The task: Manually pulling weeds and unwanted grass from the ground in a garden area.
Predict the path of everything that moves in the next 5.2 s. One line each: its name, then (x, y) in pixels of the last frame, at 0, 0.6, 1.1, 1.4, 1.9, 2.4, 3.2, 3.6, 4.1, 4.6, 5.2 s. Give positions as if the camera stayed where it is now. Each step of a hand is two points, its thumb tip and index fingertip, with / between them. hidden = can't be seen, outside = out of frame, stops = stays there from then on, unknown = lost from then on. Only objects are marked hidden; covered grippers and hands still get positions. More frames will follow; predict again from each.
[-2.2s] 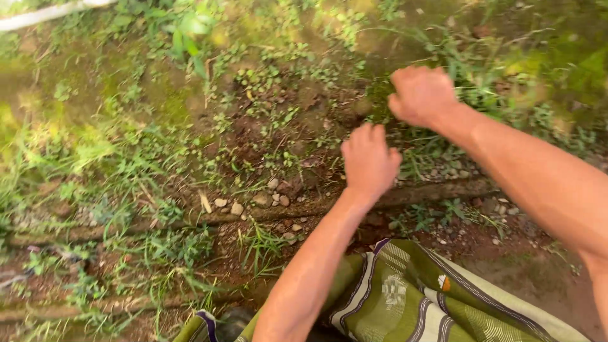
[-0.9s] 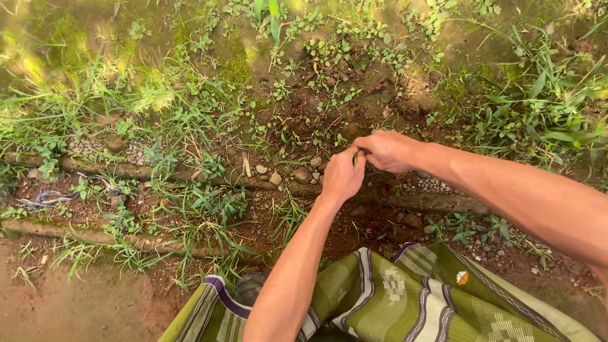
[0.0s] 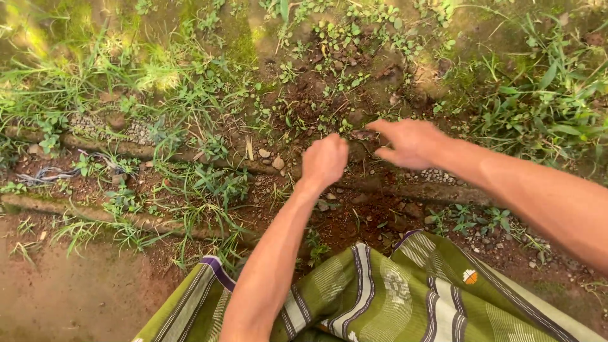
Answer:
left hand: (340, 142)/(341, 148) (353, 139)/(337, 140) (360, 130)/(360, 133) (596, 124)/(565, 97) (329, 171)/(314, 158) (293, 199)/(278, 184) (346, 109)/(304, 75) (343, 106)/(305, 73) (344, 104)/(310, 72) stops
right hand: (383, 148)/(377, 126) (544, 95)/(564, 73) (472, 131)/(474, 134) (434, 185)/(442, 184) (363, 181)/(365, 168) (340, 173)/(342, 164) (334, 79)/(345, 83) (436, 66)/(443, 85) (391, 53)/(420, 55) (414, 53)/(418, 65) (501, 61)/(538, 64)

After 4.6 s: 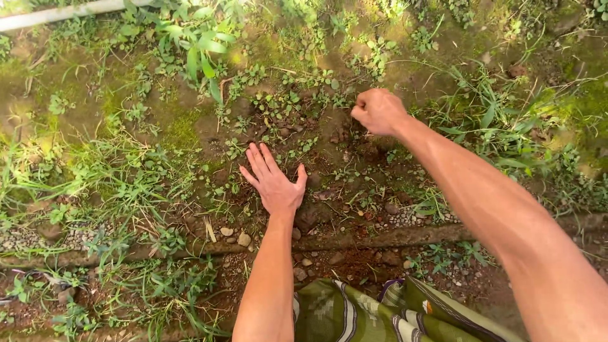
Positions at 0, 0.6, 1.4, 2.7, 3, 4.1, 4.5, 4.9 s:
broad-leaved grassy weed: (202, 54) (202, 54) (202, 54) (202, 54) (202, 54) (204, 45) (212, 39) (231, 41)
left hand: (301, 166)/(262, 143) (302, 166)/(263, 144) (301, 168)/(265, 146) (297, 171)/(258, 148) (300, 171)/(262, 148) (239, 151)/(195, 138) (238, 147)/(194, 135) (236, 148)/(192, 134)
right hand: (358, 108)/(364, 118) (437, 110)/(469, 109) (375, 73)/(379, 80) (337, 75)/(346, 87) (437, 115)/(452, 125) (204, 61)/(206, 33) (228, 57)/(223, 32) (239, 51)/(249, 51)

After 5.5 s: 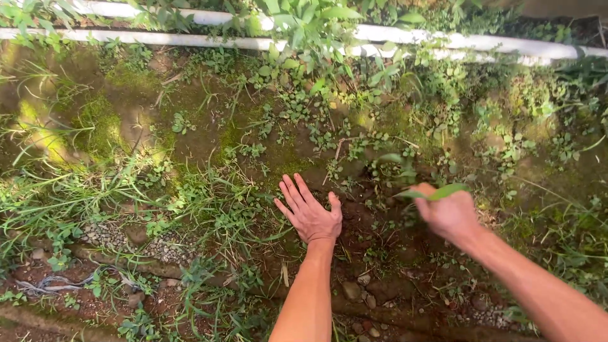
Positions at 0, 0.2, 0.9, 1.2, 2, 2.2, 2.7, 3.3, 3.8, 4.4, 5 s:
broad-leaved grassy weed: (430, 193) (528, 200) (548, 205) (548, 205) (548, 205) (548, 205) hidden hidden hidden hidden hidden
left hand: (331, 195)/(295, 174) (331, 193)/(294, 174) (327, 185)/(292, 167) (329, 184)/(293, 165) (369, 270)/(343, 242) (371, 275)/(347, 247) stops
right hand: (414, 189)/(428, 202) (511, 201)/(531, 224) (402, 172)/(429, 160) (405, 160)/(415, 169) (414, 263)/(438, 246) (414, 247)/(426, 244) (531, 238)/(533, 239) (428, 249)/(439, 234) (491, 237)/(494, 239) (534, 203)/(560, 205) (442, 173)/(448, 180)

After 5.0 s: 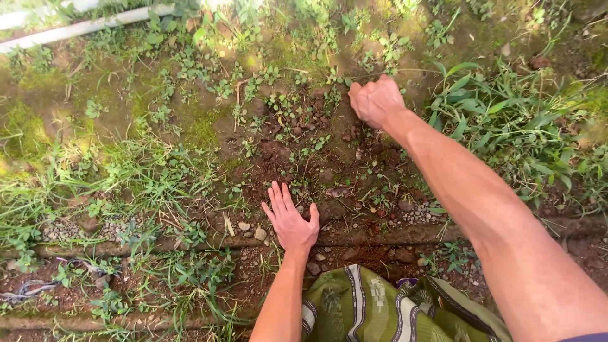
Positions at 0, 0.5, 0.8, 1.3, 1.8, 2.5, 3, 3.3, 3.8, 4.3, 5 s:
right hand: (354, 94)/(364, 100) (459, 120)/(485, 127) (382, 96)/(404, 90) (361, 88)/(370, 93) (376, 95)/(380, 102) (363, 60)/(367, 54) (403, 51)/(403, 54) (448, 92)/(468, 104) (386, 47)/(395, 32) (396, 56)/(406, 45) (429, 49)/(432, 63)

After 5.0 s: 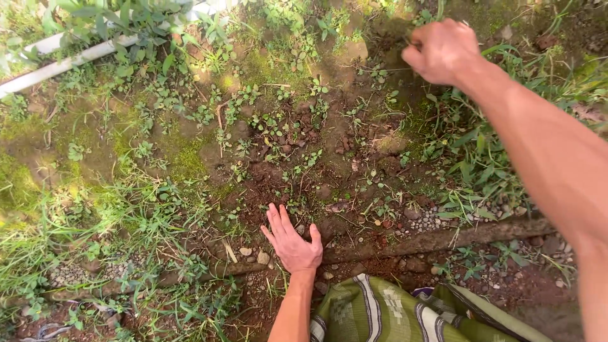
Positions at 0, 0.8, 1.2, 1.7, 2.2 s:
right hand: (424, 50)/(429, 65) (448, 45)/(415, 18) (443, 30)/(450, 46) (486, 69)/(525, 52) (457, 54)/(446, 32)

